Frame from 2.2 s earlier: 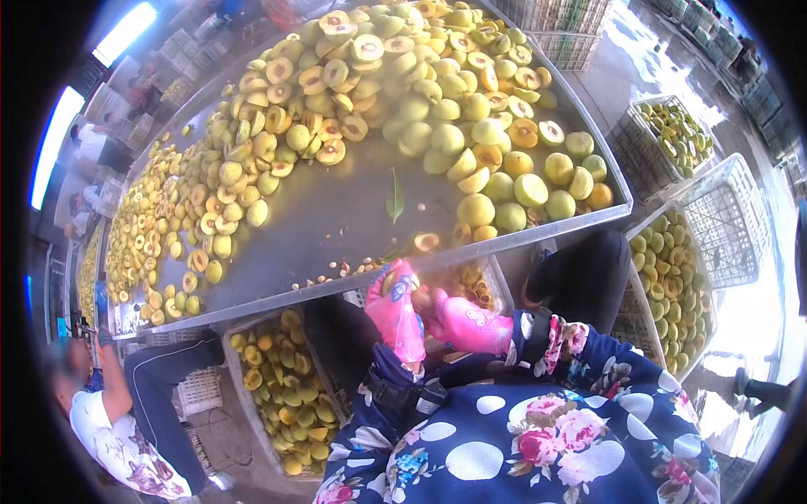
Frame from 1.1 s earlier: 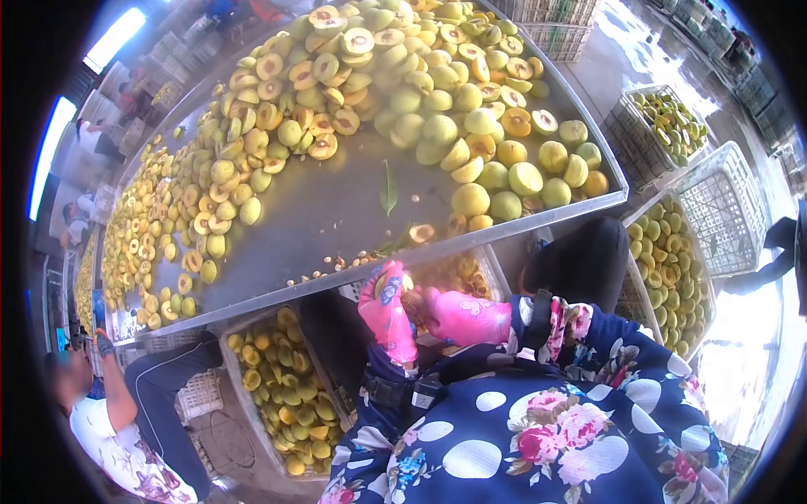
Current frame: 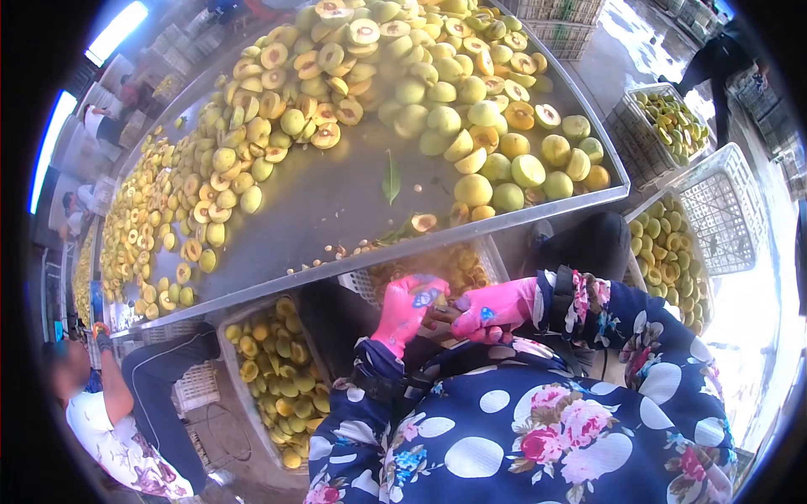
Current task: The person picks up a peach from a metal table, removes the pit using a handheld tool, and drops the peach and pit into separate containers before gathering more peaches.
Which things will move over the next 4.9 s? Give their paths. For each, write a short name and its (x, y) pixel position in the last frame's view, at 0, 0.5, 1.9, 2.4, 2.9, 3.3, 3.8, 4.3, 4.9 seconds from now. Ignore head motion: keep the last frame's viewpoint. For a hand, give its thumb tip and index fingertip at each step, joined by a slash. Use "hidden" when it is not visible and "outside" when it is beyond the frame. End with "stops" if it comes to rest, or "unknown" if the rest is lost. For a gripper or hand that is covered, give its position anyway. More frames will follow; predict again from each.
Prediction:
metal pitting tool: (448, 310) (445, 317) (465, 314) (467, 307) (482, 287) (450, 254) (446, 242) (452, 256) (440, 263)
yellow-green peach half: hidden hidden hidden hidden (382, 148) (380, 224) (413, 241) (407, 252) (422, 254)
left hand: (439, 285)/(445, 291) (444, 295)/(446, 295) (267, 346)/(253, 347) (322, 180)/(323, 156) (387, 130)/(389, 129) (353, 206)/(389, 198) (384, 223)/(408, 210) (375, 228)/(406, 219) (397, 233)/(420, 224)
right hand: (457, 335)/(479, 336) (455, 337)/(474, 341) (466, 331)/(475, 321) (470, 320)/(478, 315) (480, 301)/(483, 303) (456, 277)/(453, 270) (443, 259)/(436, 264) (456, 282)/(461, 273) (448, 294)/(453, 279)

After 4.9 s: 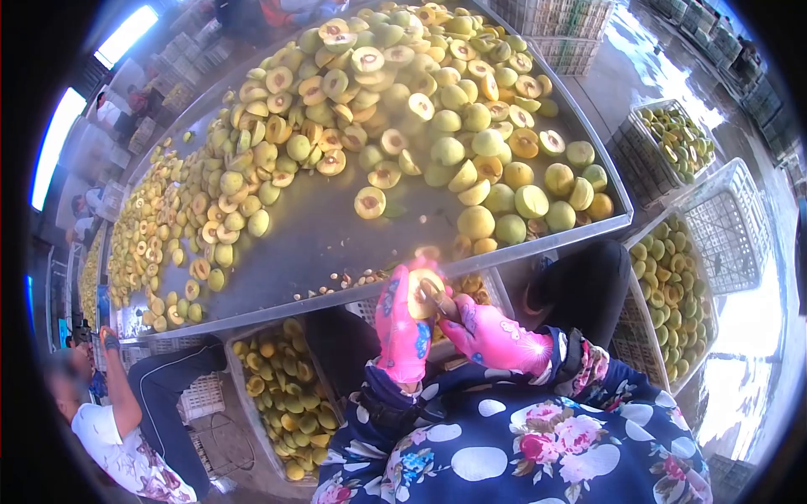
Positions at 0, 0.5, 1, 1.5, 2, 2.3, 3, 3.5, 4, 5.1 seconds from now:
metal pitting tool: (440, 300) (447, 317) (445, 328) (429, 349) (458, 331) (463, 326) (483, 321) (431, 307) (437, 315) (465, 331)
yellow-green peach half: (422, 292) (437, 301) (443, 307) (423, 316) hidden hidden hidden hidden hidden hidden
yellow-green peach half: (369, 203) (369, 203) (369, 203) (369, 203) (369, 203) (369, 203) (386, 207) (395, 287) (409, 304) (410, 314)
green leaf: (392, 210) (392, 210) (392, 210) (392, 210) (392, 210) (392, 210) (407, 236) (422, 261) (442, 307) (436, 294)
left hand: (398, 273)/(420, 263) (427, 276)/(436, 279) (438, 290)/(449, 294) (409, 295)/(425, 292) (246, 343)/(232, 344) (271, 332)/(262, 334) (397, 205)/(386, 198) (377, 267)/(401, 254) (384, 283)/(413, 270) (412, 299)/(411, 290)
right hand: (447, 330)/(452, 314) (452, 338)/(453, 325) (451, 339)/(472, 359) (444, 358)/(446, 376) (460, 343)/(467, 349) (465, 340)/(472, 347) (479, 333)/(485, 339) (438, 334)/(443, 330) (444, 334)/(443, 330) (479, 345)/(478, 361)

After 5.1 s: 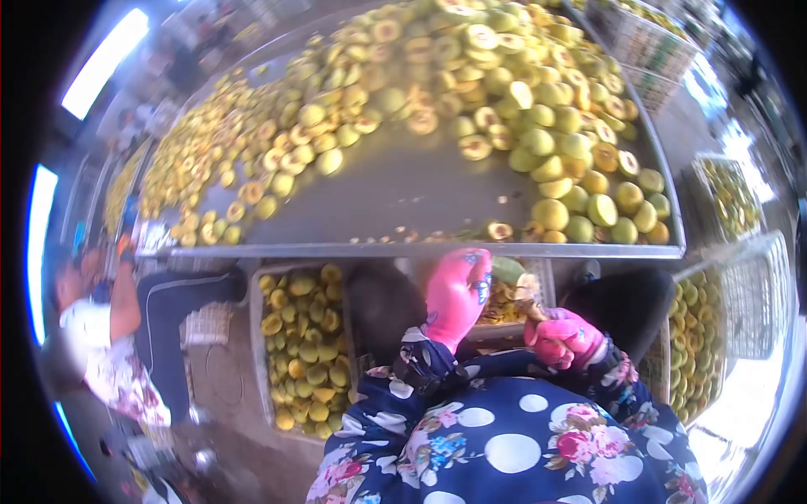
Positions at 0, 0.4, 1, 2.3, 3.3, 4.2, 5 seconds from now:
metal pitting tool: (531, 309) (520, 320) (504, 310) (549, 303) (517, 265) (510, 285) (516, 304)
yellow-green peach half: (480, 280) (301, 329) hidden hidden hidden hidden hidden
yellow-green peach half: (475, 147) (475, 147) (475, 147) (483, 156) (500, 247) (507, 261) hidden
left hand: (488, 265)/(487, 257) (291, 313)/(293, 304) (290, 281)/(277, 277) (491, 152)/(480, 155) (482, 221)/(503, 216) (501, 239)/(512, 241) (270, 278)/(256, 280)
right hand: (541, 325)/(535, 341) (518, 334)/(524, 341) (503, 324)/(505, 330) (545, 312)/(542, 319) (516, 289)/(519, 293) (512, 297)/(516, 323) (511, 315)/(517, 321)

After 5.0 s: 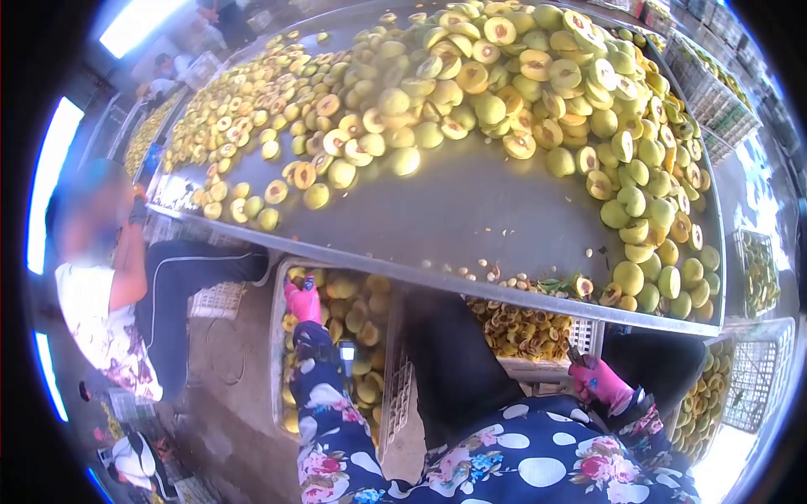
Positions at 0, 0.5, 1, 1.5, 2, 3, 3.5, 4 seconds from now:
metal pitting tool: (576, 358) (576, 357) (598, 357) (614, 354) (617, 341) (589, 349) (595, 352) (595, 362)
yellow-green peach half: (600, 185) (600, 185) (600, 185) (594, 193) (597, 301) (595, 329) (600, 326) (373, 347)
left hand: (305, 275)/(287, 273) (288, 263)/(283, 265) (608, 186)/(587, 176) (602, 191)/(594, 175) (595, 266)/(613, 275) (600, 301)/(605, 307) (600, 300)/(611, 308) (353, 342)/(365, 326)
right hand: (570, 368)/(573, 373) (571, 369)/(572, 372) (589, 366)/(587, 371) (617, 369)/(605, 363) (616, 364)/(610, 361) (588, 373)/(590, 364) (600, 359)/(589, 380) (604, 370)/(592, 386)

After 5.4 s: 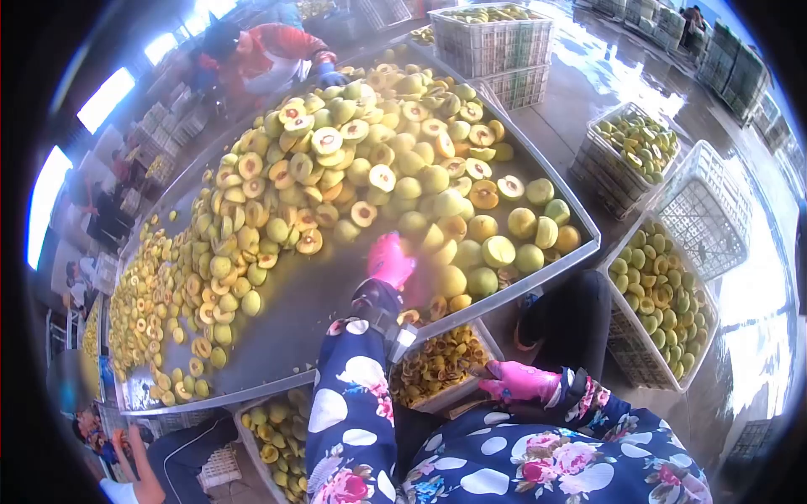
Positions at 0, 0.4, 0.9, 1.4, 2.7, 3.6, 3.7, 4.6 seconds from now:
metal pitting tool: (480, 370) (456, 355) (444, 350) (448, 372) (422, 380) (410, 381) (408, 383) (417, 397)
yellow-green peach half: (406, 249) (390, 319) (416, 365) (406, 371) (413, 364) (401, 367) (400, 368) (415, 385)
left hand: (413, 258)/(395, 232) (364, 312)/(394, 293) (398, 359)/(412, 332) (381, 360)/(400, 343) (398, 350)/(400, 347) (388, 354)/(388, 352) (385, 355)/(388, 353) (406, 366)/(412, 362)
right hand: (483, 385)/(487, 383) (462, 376)/(461, 376) (438, 374)/(435, 356) (451, 396)/(449, 380) (432, 397)/(430, 384) (427, 392)/(420, 382) (418, 396)/(409, 387) (425, 413)/(441, 419)

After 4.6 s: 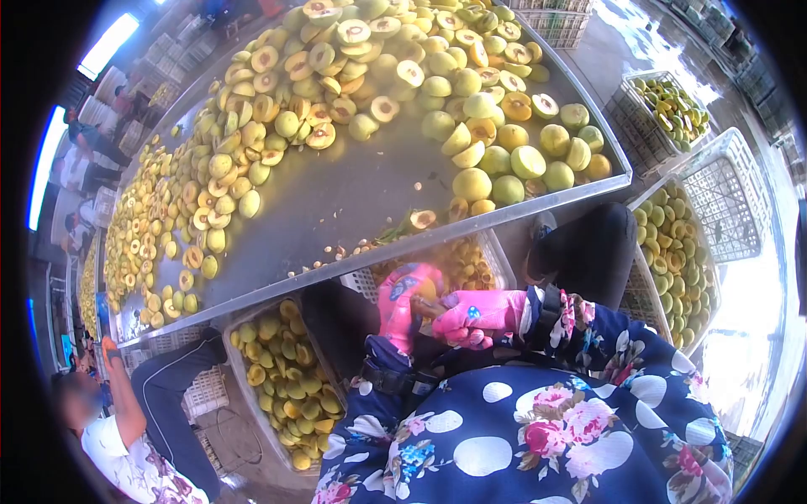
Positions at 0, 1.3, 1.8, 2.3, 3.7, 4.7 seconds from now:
metal pitting tool: (429, 306) (466, 312) (463, 314) (468, 305) (432, 246) (444, 223)
yellow-green peach half: (363, 126) (363, 126) (363, 126) (363, 126) (406, 232) (430, 273)
white plastic crate of peach halves: (286, 378) (284, 399) (290, 398) (281, 381) stops
left hand: (418, 270)/(425, 267) (292, 461)/(285, 462) (365, 457)/(352, 453) (313, 421)/(309, 420) (379, 209)/(406, 204) (397, 253)/(426, 238)
right hand: (436, 326)/(454, 335) (472, 329)/(476, 326) (468, 330)/(472, 327) (470, 320)/(473, 319) (442, 276)/(441, 258) (441, 253)/(453, 231)

